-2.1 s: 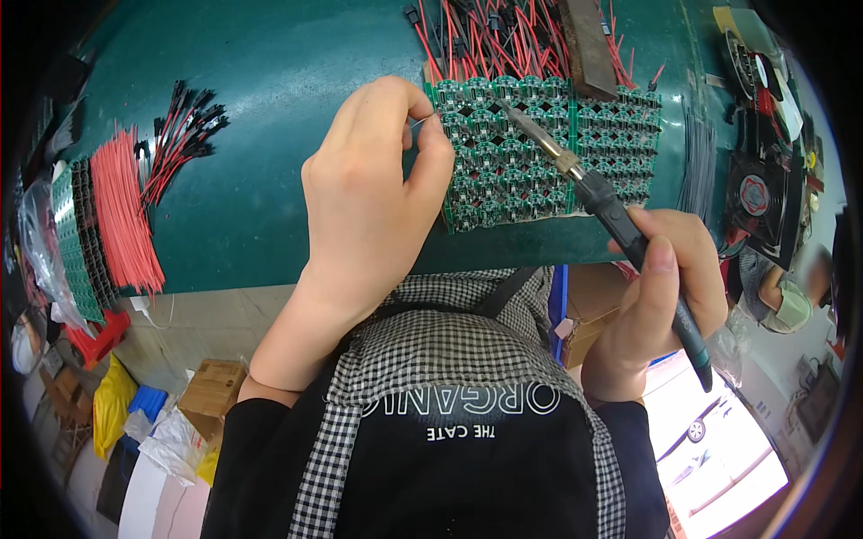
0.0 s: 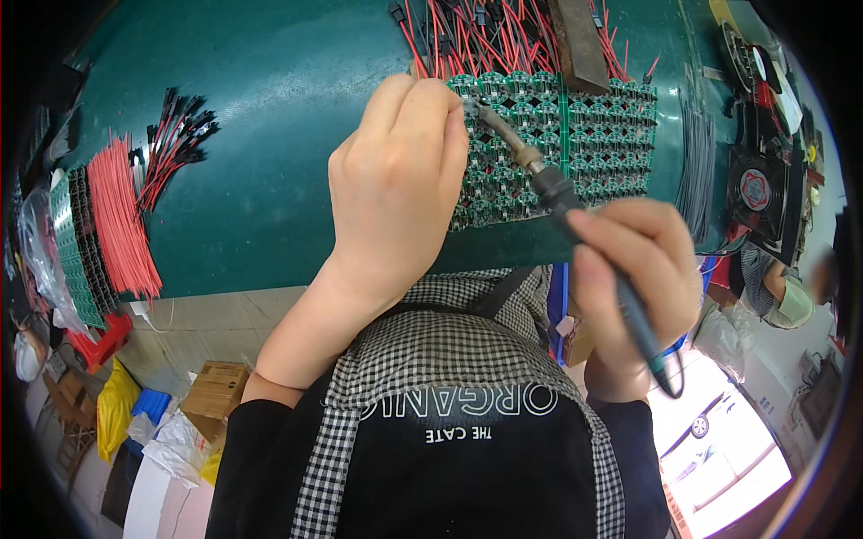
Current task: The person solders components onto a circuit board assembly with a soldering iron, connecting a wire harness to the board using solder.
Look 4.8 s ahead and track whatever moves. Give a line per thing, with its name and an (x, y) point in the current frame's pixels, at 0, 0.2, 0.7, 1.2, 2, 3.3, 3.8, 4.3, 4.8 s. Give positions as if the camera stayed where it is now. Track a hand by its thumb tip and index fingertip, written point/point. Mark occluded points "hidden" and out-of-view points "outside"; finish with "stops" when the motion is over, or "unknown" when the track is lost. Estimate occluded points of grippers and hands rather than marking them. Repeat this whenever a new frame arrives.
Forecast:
gray soldering iron: (564, 206) (540, 217) (589, 250) (568, 232) (553, 240) (541, 264) (550, 271) (541, 267) (536, 272)
thin piece of solder wire: (464, 104) (443, 113) (473, 140) (466, 137) (461, 135) (469, 161) (461, 166) (467, 161) (459, 168)
left hand: (448, 114)/(443, 114) (432, 125)/(428, 118) (452, 157)/(450, 149) (453, 157)/(449, 150) (447, 154)/(445, 149) (450, 184)/(452, 174) (442, 185)/(442, 180) (453, 184)/(449, 176) (441, 184)/(439, 175)
right hand: (568, 249)/(576, 214) (546, 257)/(544, 232) (610, 285)/(617, 256) (581, 268)/(589, 239) (565, 277)/(573, 252) (545, 299)/(545, 281) (560, 302)/(566, 278) (544, 302)/(548, 282) (542, 308)/(540, 290)

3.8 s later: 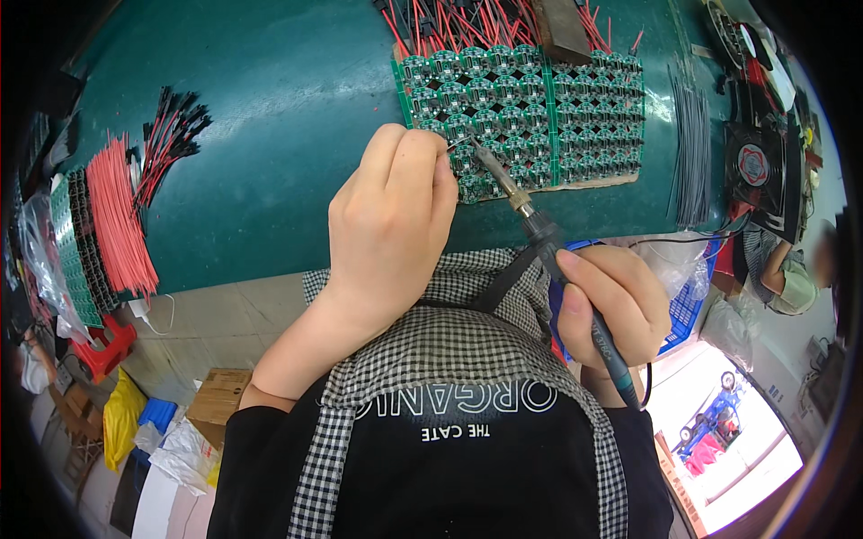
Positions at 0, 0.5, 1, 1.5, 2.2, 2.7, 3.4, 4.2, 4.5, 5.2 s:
gray soldering iron: (550, 247) (540, 244) (535, 248) (549, 241) (557, 267) (543, 267) (534, 269) (530, 271) (515, 273) (582, 268)
thin piece of solder wire: (453, 144) (459, 139) (450, 146) (460, 139) (462, 171) (468, 166) (464, 166) (466, 171) (457, 187) (459, 170)
left hand: (435, 166)/(434, 158) (446, 164)/(441, 155) (433, 164)/(430, 153) (444, 159)/(442, 148) (442, 189)/(443, 180) (453, 182)/(449, 182) (448, 187)/(446, 178) (446, 188)/(446, 182) (440, 199)/(439, 194) (438, 182)/(434, 179)
right hand: (563, 280)/(566, 251) (546, 283)/(549, 258) (544, 288)/(540, 266) (560, 276)/(565, 248) (571, 300)/(578, 276) (549, 298)/(548, 281) (543, 300)/(545, 281) (527, 304)/(525, 285) (503, 308)/(505, 283) (609, 288)/(599, 260)

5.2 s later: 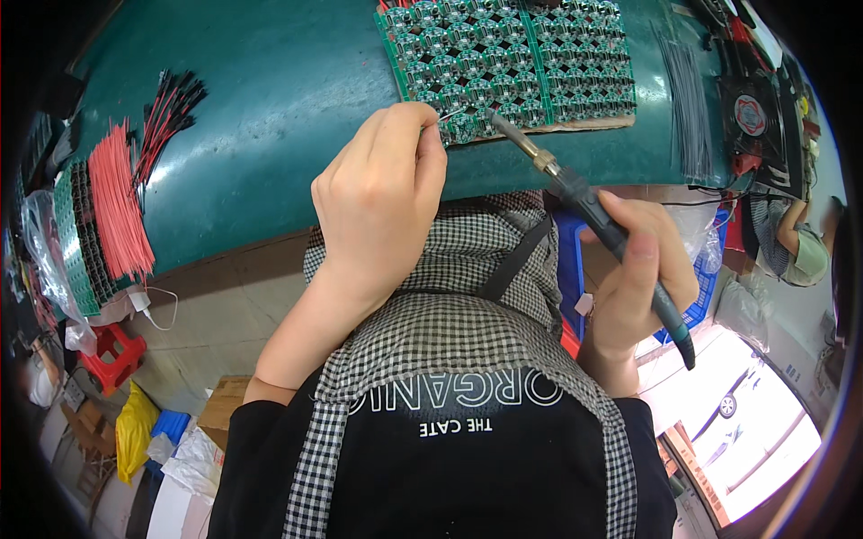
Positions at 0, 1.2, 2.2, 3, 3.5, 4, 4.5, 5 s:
gray soldering iron: (588, 205) (546, 230) (554, 226) (569, 220) (564, 225) (572, 221) (590, 203) (573, 193)
thin piece of solder wire: (448, 117) (464, 142) (480, 136) (480, 140) (478, 141) (481, 142) (474, 108) (477, 110)
left hand: (428, 132)/(424, 127) (448, 157)/(446, 149) (468, 150)/(462, 151) (464, 152)/(459, 149) (463, 154)/(459, 151) (468, 156)/(463, 153) (457, 120)/(458, 112) (466, 127)/(462, 119)
right hand: (620, 223)/(605, 196) (555, 269)/(558, 240) (553, 263)/(562, 237) (581, 251)/(589, 222) (579, 255)/(587, 226) (587, 249)/(594, 221) (607, 238)/(612, 205) (582, 233)/(592, 197)

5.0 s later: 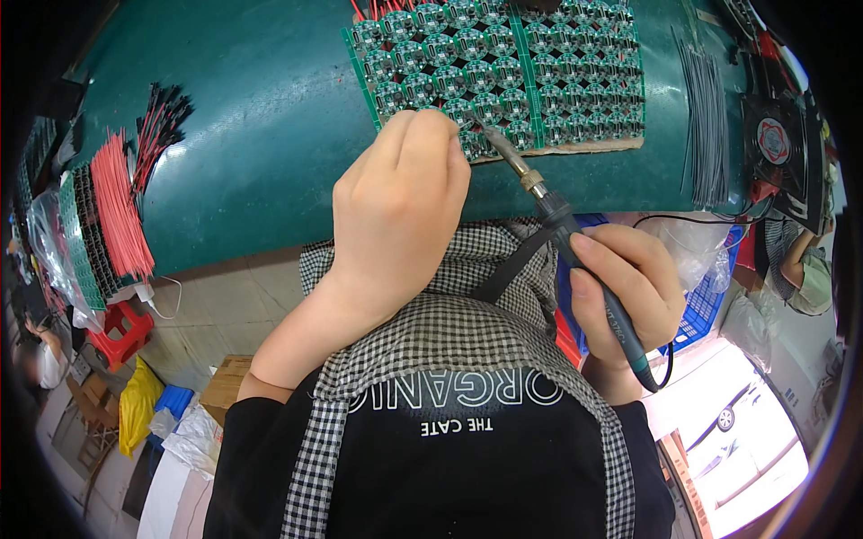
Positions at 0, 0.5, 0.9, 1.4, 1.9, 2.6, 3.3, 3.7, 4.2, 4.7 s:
gray soldering iron: (562, 226) (565, 241) (556, 228) (554, 234) (560, 234) (593, 226) (563, 194) (556, 207) (552, 202) (565, 197)
thin piece of solder wire: (465, 128) (458, 130) (463, 128) (465, 128) (465, 126) (453, 119) (453, 97) (444, 96) (455, 96) (443, 107)
left hand: (453, 146)/(447, 139) (444, 147)/(439, 143) (447, 147)/(443, 143) (450, 149)/(443, 147) (452, 144)/(445, 144) (430, 140)/(425, 130) (439, 121)/(432, 112) (431, 121)/(420, 113) (443, 123)/(437, 114) (438, 121)/(429, 117)
right hand: (569, 268)/(580, 236) (581, 280)/(588, 250) (571, 267)/(578, 236) (569, 276)/(573, 243) (574, 276)/(582, 243) (616, 263)/(622, 232) (578, 237)/(586, 201) (571, 245)/(577, 212) (568, 244)/(572, 206) (570, 248)/(576, 212)

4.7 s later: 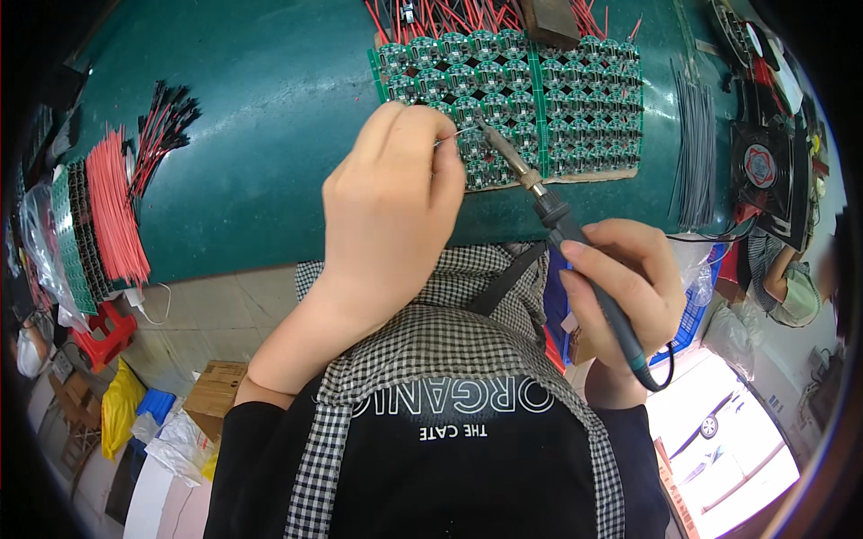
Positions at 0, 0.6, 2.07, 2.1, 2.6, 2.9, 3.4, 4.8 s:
gray soldering iron: (562, 225) (552, 232) (554, 194) (554, 194) (564, 202) (551, 205) (568, 193) (557, 161)
thin piece of solder wire: (453, 135) (442, 135) (460, 95) (461, 96) (454, 98) (463, 92) (426, 110) (442, 69)
left hand: (447, 148)/(440, 144) (422, 154)/(422, 143) (440, 114)/(438, 111) (438, 115)/(438, 111) (435, 119)/(431, 112) (449, 117)/(443, 111) (413, 125)/(412, 113) (421, 90)/(417, 85)
right hand: (564, 272)/(573, 241) (555, 279)/(554, 253) (565, 243)/(577, 198) (562, 241)/(575, 194) (587, 243)/(595, 206) (560, 250)/(566, 219) (581, 243)/(585, 200) (573, 216)/(585, 169)

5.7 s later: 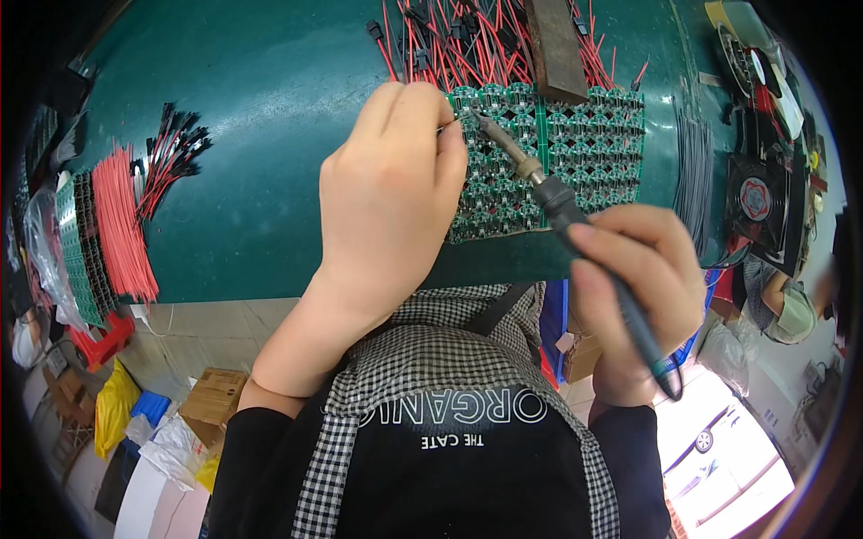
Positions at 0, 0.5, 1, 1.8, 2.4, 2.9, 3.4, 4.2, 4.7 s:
gray soldering iron: (564, 212) (610, 218) (559, 225) (605, 219) (581, 221) (587, 226) (597, 219) (586, 217) (620, 227)
thin piece of solder wire: (457, 119) (482, 118) (427, 129) (486, 117) (484, 114) (485, 117) (486, 120) (483, 113) (503, 122)
left hand: (446, 130)/(445, 123) (461, 139)/(461, 132) (413, 144)/(413, 131) (464, 138)/(465, 131) (460, 133)/(466, 124) (468, 137)/(461, 136) (466, 134)/(469, 126) (458, 139)/(459, 131) (480, 142)/(479, 135)
right hand: (577, 261)/(582, 230) (632, 260)/(636, 227) (565, 273)/(571, 243) (616, 261)/(631, 228) (590, 264)/(599, 233) (602, 263)/(611, 236) (606, 262)/(619, 232) (594, 262)/(608, 229) (638, 264)/(647, 238)

